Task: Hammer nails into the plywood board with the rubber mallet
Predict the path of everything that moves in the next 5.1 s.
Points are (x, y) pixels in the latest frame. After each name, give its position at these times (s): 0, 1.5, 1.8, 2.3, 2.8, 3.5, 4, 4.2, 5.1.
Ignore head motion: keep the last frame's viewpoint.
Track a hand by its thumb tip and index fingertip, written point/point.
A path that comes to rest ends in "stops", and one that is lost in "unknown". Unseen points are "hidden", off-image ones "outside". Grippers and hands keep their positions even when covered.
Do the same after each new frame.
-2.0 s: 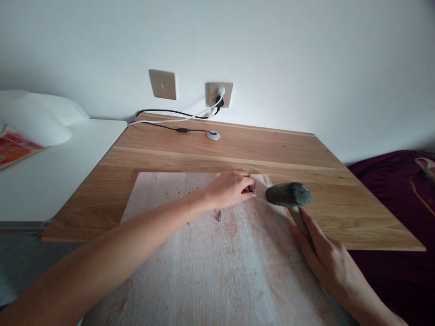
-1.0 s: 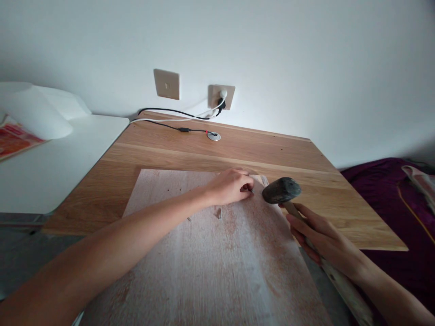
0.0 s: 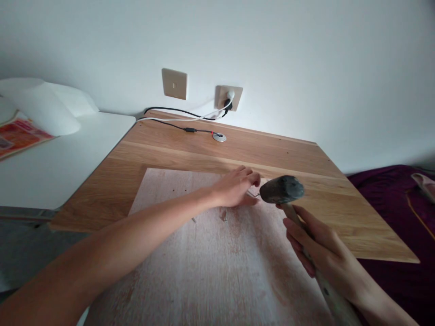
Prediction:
rubber mallet with wooden handle: (287, 205) (283, 213) (284, 212) (284, 213) (289, 211) (290, 210) (288, 215) (287, 215) (290, 209)
right hand: (283, 215)/(277, 217) (280, 224)/(273, 219) (281, 224)/(274, 218) (280, 223)/(273, 218) (283, 221)/(279, 224) (285, 221)/(279, 225) (283, 225)/(275, 218) (281, 225)/(274, 219) (285, 218)/(278, 217)

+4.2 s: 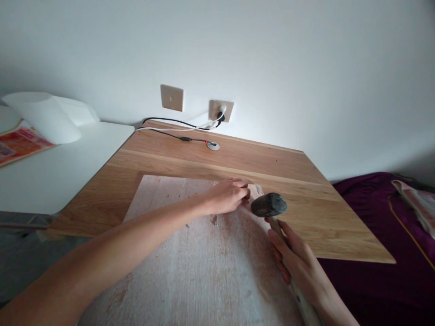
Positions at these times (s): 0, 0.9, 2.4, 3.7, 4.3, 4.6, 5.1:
rubber mallet with wooden handle: (273, 219) (275, 213) stops
left hand: (244, 197)/(245, 202) (246, 202)/(244, 202) (250, 207)/(245, 200) (248, 207)/(249, 195) (253, 203)/(246, 201) (249, 201)/(244, 204) (244, 199)/(245, 203)
right hand: (267, 228)/(263, 223) (270, 221)/(266, 221) (268, 219)/(265, 219) (265, 217)/(263, 217) stops

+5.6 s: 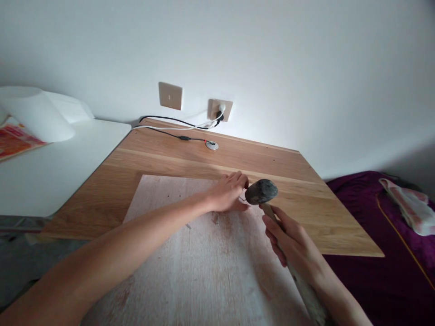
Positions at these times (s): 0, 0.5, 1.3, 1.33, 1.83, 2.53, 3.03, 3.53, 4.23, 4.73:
rubber mallet with wooden handle: (266, 206) (271, 211) (276, 205) (276, 204) (272, 212) stops
thin metal nail: hidden hidden hidden hidden hidden hidden hidden (205, 215) (233, 197) (234, 196)
left hand: (247, 207)/(247, 191) (248, 202)/(245, 201) (246, 204)/(249, 193) (247, 206)/(249, 191) (253, 212)/(251, 188) (231, 149)/(228, 166) (192, 217)/(189, 214) (193, 214)/(190, 216) (230, 196)/(233, 201) (232, 195)/(236, 200)
right hand: (262, 214)/(262, 222) (264, 218)/(265, 222) (269, 212)/(266, 214) (269, 211)/(266, 214) (264, 218)/(265, 222) (264, 219)/(263, 218) (266, 218)/(262, 217) (266, 218)/(264, 220) (267, 218)/(261, 215) (267, 218)/(259, 212)

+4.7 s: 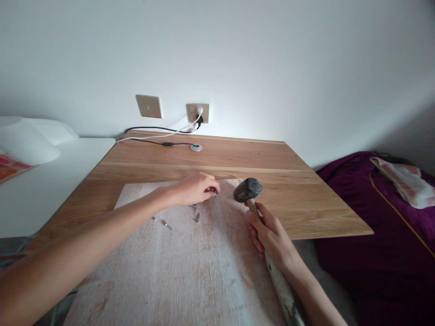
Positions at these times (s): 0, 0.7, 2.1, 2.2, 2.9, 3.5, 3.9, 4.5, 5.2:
rubber mallet with wooden handle: (251, 204) (251, 204) (242, 201) (239, 201) (243, 218) (243, 207) (232, 202) (241, 218) (241, 208)
left hand: (213, 193)/(217, 198) (213, 194)/(218, 200) (214, 198)/(221, 186) (214, 198)/(221, 187) (213, 196)/(222, 189) (213, 196)/(221, 188) (213, 196)/(223, 182) (210, 196)/(224, 176) (212, 200)/(222, 170)
right hand: (243, 210)/(242, 206) (242, 210)/(243, 208) (233, 209)/(234, 208) (229, 210)/(230, 208) (236, 227)/(238, 224) (234, 216)/(237, 216) (224, 211)/(228, 213) (232, 228)/(235, 224) (232, 218)/(235, 218)

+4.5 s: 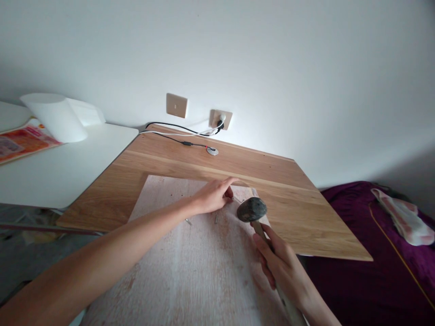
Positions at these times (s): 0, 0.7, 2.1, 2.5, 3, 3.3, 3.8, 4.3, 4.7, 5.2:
rubber mallet with wooden handle: (256, 225) (259, 214) (259, 224) (260, 224) (260, 225) (260, 224) (259, 225) (259, 225) (250, 207) (250, 224)
left hand: (226, 199)/(242, 183) (229, 203)/(241, 177) (214, 199)/(219, 203) (216, 197)/(217, 202) (221, 196)/(221, 201) (222, 197)/(221, 204) (222, 200)/(224, 201) (220, 201)/(226, 197) (219, 199)/(229, 190) (219, 201)/(230, 189)
right hand: (251, 232)/(247, 229) (253, 222)/(250, 223) (254, 231)/(250, 226) (254, 231)/(250, 226) (253, 231)/(249, 225) (253, 231)/(249, 226) (254, 231)/(250, 225) (253, 233)/(249, 233) (242, 215)/(240, 215) (247, 232)/(243, 232)

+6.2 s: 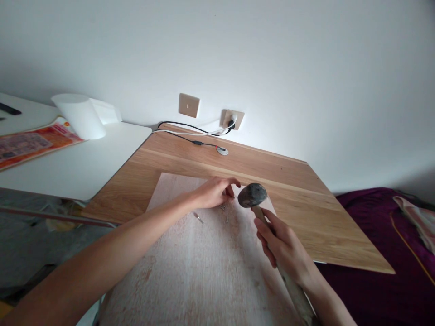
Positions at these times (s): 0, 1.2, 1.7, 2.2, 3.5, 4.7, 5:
rubber mallet with wooden handle: (257, 210) (251, 210) (258, 225) (259, 224) (258, 224) (241, 207) (246, 222)
left hand: (227, 197)/(240, 191) (228, 198)/(239, 189) (223, 203)/(230, 199) (216, 210)/(222, 212) (220, 199)/(223, 200) (220, 199)/(228, 190) (218, 197)/(229, 189)
right hand: (253, 217)/(250, 219) (246, 218)/(245, 219) (252, 232)/(250, 236) (252, 231)/(252, 240) (251, 230)/(250, 233) (236, 214)/(239, 222) (241, 229)/(240, 229)

